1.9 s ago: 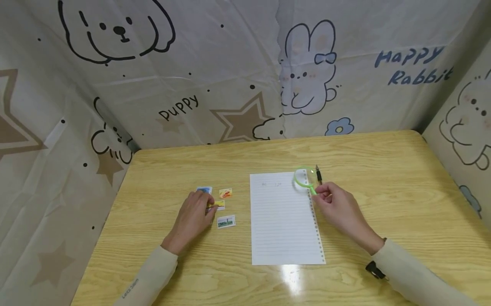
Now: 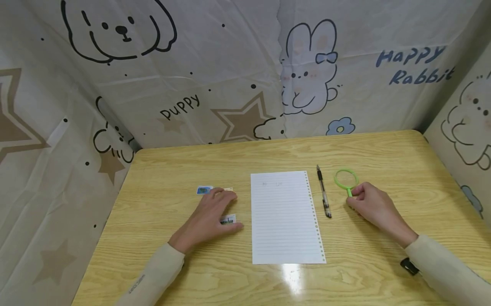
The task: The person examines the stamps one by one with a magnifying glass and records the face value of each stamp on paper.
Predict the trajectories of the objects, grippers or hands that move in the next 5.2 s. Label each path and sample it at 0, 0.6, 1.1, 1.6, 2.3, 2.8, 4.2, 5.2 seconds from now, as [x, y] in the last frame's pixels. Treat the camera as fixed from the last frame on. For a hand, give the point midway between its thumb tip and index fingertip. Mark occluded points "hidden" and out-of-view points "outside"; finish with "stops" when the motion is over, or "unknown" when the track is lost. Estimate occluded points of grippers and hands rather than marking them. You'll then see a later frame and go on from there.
black and clear pen: [324, 191] [324, 191] [324, 191] [324, 191] [320, 189] [320, 178] [327, 179] [311, 173]
left hand: [240, 210] [253, 215] [258, 216] stops
right hand: [347, 197] [347, 186] [328, 185] [319, 184] [319, 183] [312, 174] [310, 176] [300, 175]

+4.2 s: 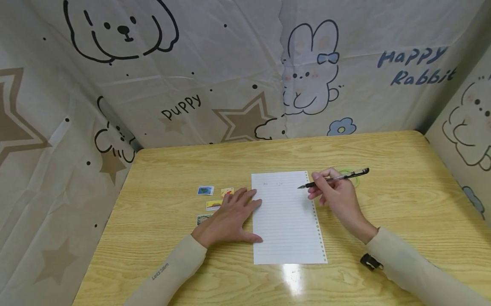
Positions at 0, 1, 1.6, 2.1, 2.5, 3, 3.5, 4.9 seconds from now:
black and clear pen: [334, 178] [322, 173] [316, 173] [317, 173] [319, 172] stops
right hand: [312, 177] [301, 175] [298, 176] [299, 177] [301, 175] [302, 177] [303, 177] [311, 168]

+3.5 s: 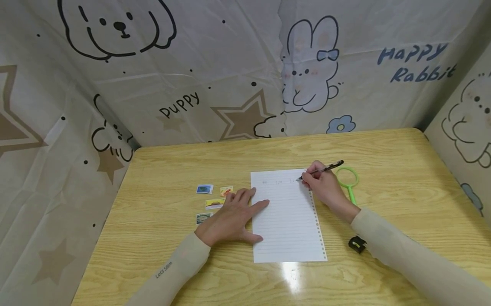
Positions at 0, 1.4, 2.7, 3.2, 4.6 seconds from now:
black and clear pen: [321, 171] [322, 170] [324, 176] [327, 179] [326, 182]
right hand: [303, 175] [310, 166] [316, 170] [319, 176] [317, 191]

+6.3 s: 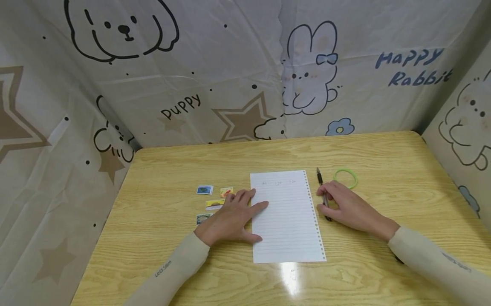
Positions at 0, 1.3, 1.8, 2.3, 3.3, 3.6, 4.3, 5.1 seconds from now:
green magnifying glass: [346, 179] [346, 179] [346, 180] [346, 181] [336, 175] [329, 170] [305, 161] [260, 168]
left hand: [264, 219] [250, 205] [242, 200] [234, 194] [226, 191] stops
right hand: [315, 199] [343, 187] [347, 194] [350, 196] [340, 190] [332, 186] [311, 180] [272, 184]

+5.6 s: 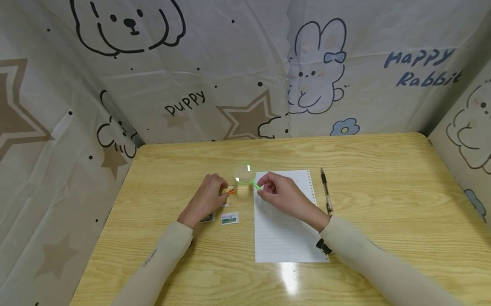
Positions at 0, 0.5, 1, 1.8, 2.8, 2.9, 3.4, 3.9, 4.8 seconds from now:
green magnifying glass: [245, 175] [236, 185] [234, 190] [243, 181] [280, 165] [284, 164] [305, 163] [327, 166] [347, 178]
right hand: [258, 189] [253, 197] [251, 201] [255, 195] [286, 183] [289, 182] [308, 183] [328, 184] [347, 194]

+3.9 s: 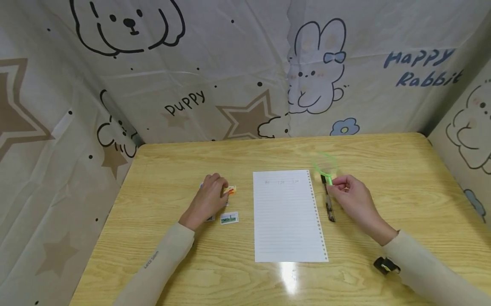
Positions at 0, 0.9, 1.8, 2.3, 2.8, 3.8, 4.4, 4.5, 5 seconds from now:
green magnifying glass: [326, 166] [347, 178] stops
black and clear pen: [328, 196] [328, 196] [328, 196] [328, 196] [328, 196] [329, 199] [341, 180] [340, 178] [360, 178]
left hand: [228, 190] [232, 189] [252, 214] [257, 214] stops
right hand: [327, 184] [346, 194] [347, 195] [340, 185] [324, 187] [318, 192] [323, 177] [322, 177] [327, 177]

